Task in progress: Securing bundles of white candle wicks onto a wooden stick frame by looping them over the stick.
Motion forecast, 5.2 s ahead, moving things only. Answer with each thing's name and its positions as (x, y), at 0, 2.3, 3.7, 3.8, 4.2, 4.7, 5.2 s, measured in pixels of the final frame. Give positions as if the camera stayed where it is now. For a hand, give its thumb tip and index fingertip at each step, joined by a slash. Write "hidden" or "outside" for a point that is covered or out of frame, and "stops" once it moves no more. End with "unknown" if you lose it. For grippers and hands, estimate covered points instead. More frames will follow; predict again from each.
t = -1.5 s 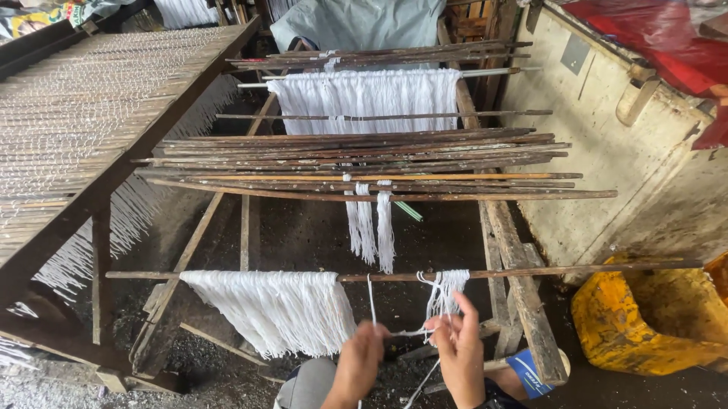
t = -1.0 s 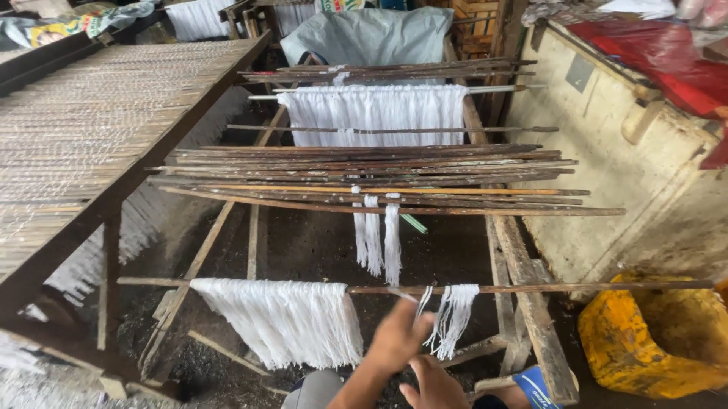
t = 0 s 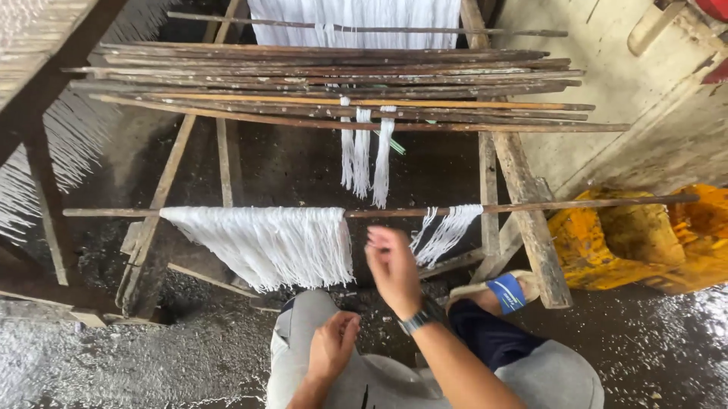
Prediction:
small bundle of white wicks: (448, 231) (460, 262) stops
right hand: (369, 247)/(372, 228) (457, 262)/(441, 261) (451, 292)/(449, 285) (456, 290)/(451, 284) stops

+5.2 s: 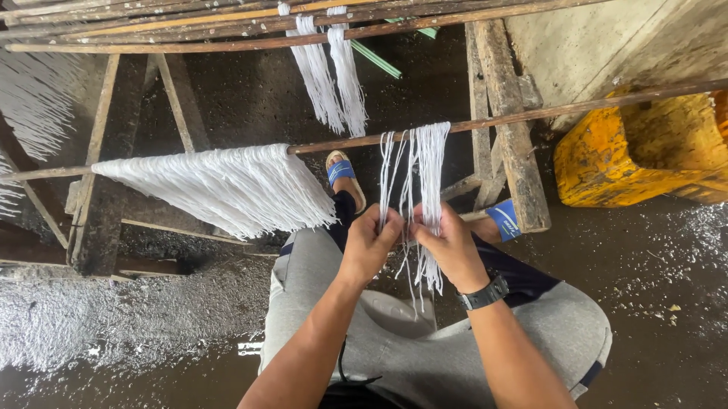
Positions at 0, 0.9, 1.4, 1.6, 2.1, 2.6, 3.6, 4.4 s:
left hand: (398, 219)/(401, 222) (396, 215)/(397, 215) (409, 220)/(408, 222) (390, 212)/(394, 211) (384, 209)/(387, 206) (408, 214)/(407, 215) (413, 214)/(411, 213) (415, 212)/(413, 215)

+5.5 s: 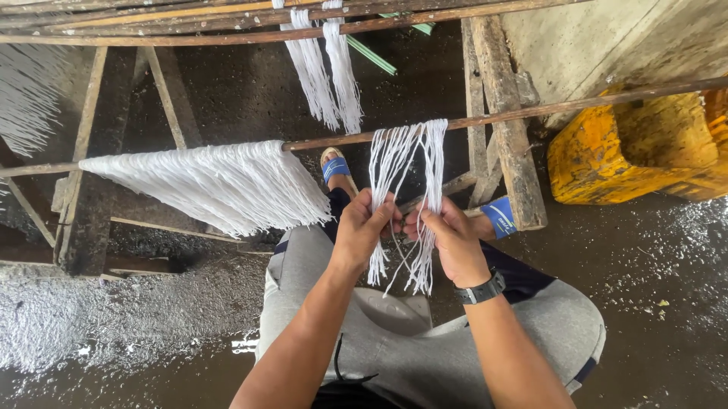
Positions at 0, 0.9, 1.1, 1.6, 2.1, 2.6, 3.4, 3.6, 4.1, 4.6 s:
small bundle of white wicks: (398, 187) (406, 191) (391, 188) (395, 190) (397, 187) (393, 186) (394, 187) (383, 186) (387, 186) (397, 187)
left hand: (392, 204)/(394, 204) (415, 210)/(415, 214) (393, 198)/(397, 206) (404, 200)/(406, 206) (407, 202)/(407, 207) (400, 205)/(402, 206) (403, 205)/(403, 207) (390, 200)/(390, 204) (399, 198)/(399, 203) (410, 203)/(412, 208)
right hand: (420, 210)/(416, 207) (410, 213)/(416, 208) (418, 209)/(418, 209) (410, 214)/(415, 210) (405, 216)/(404, 211) (419, 210)/(419, 206) (402, 217)/(403, 208) (414, 211)/(407, 203) (412, 212)/(414, 210) (408, 214)/(407, 215)

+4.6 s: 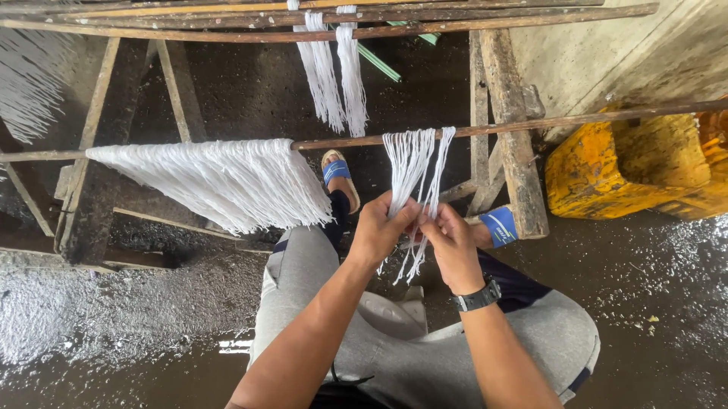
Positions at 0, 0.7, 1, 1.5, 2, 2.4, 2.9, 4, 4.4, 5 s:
left hand: (418, 207)/(419, 212) (423, 211)/(424, 214) (406, 201)/(407, 204) (410, 203)/(414, 204) (416, 209)/(418, 211) (407, 203)/(409, 207) (405, 196)/(402, 200) (423, 199)/(421, 206) (412, 197)/(409, 211) (417, 201)/(413, 212)
right hand: (415, 217)/(414, 218) (415, 219)/(418, 211) (424, 213)/(420, 212) (414, 215)/(413, 216) (415, 222)/(414, 222) (414, 218)/(411, 212) (426, 210)/(419, 206) (422, 218)/(423, 212) (452, 209)/(459, 198) (444, 206)/(439, 205)

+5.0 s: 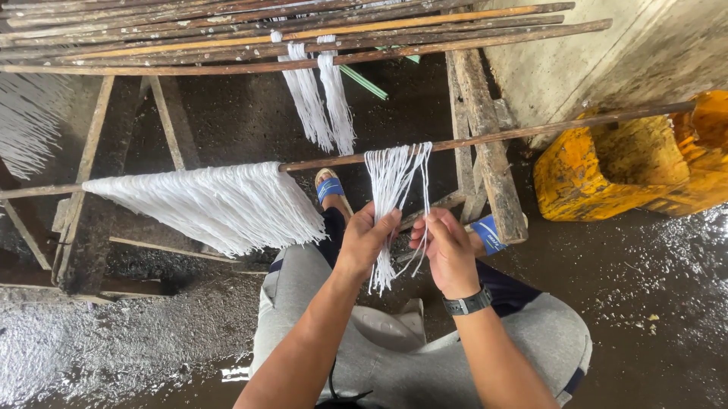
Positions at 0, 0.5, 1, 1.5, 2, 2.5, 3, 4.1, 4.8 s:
small bundle of white wicks: (387, 202) (392, 204) (381, 204) (375, 207) (398, 211) (403, 214) (407, 209) (391, 182) (401, 187)
single white wick: hidden hidden hidden hidden hidden hidden (375, 181) (324, 188) (324, 188)
left hand: (401, 211)/(398, 222) (412, 215)/(407, 222) (394, 210)/(392, 221) (380, 214)/(384, 222) (401, 261)/(405, 276) (359, 210)/(363, 206) (371, 188)/(375, 193) (361, 254)/(361, 246) (252, 231)/(267, 226)
right hand: (428, 214)/(424, 214) (410, 229)/(409, 227) (425, 218)/(423, 218) (453, 201)/(448, 216) (393, 220)/(382, 215) (395, 224)/(389, 220) (398, 220)/(394, 220) (385, 266)/(399, 250) (367, 150)/(392, 145)

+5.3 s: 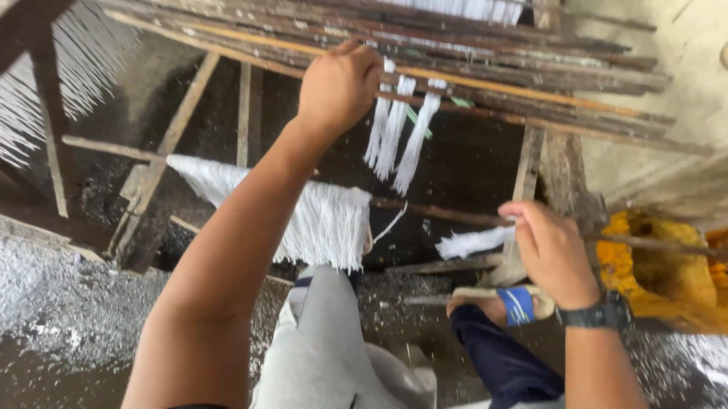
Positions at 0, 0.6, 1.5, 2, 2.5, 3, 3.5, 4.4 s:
small bundle of white wicks: (480, 239) (474, 243) (478, 241) (493, 256) (481, 246) (492, 261) (497, 252) (501, 256)
long bare wooden stick: hidden (402, 95) (377, 40) (298, 113) (368, 242) (277, 330) (248, 338) (266, 339)
left hand: (371, 71)/(370, 69) (383, 83)/(366, 68) (394, 65)/(382, 57) (329, 105)/(314, 83) (283, 348)/(283, 335) (259, 343)/(262, 340) (243, 348)/(231, 355) (260, 344)/(251, 361)
right hand: (522, 216)/(504, 207) (526, 218)/(507, 210) (528, 217)/(511, 209) (530, 221)/(513, 212) (525, 240)/(541, 234) (543, 227)/(538, 230) (551, 231)/(544, 227) (551, 233)/(538, 231)

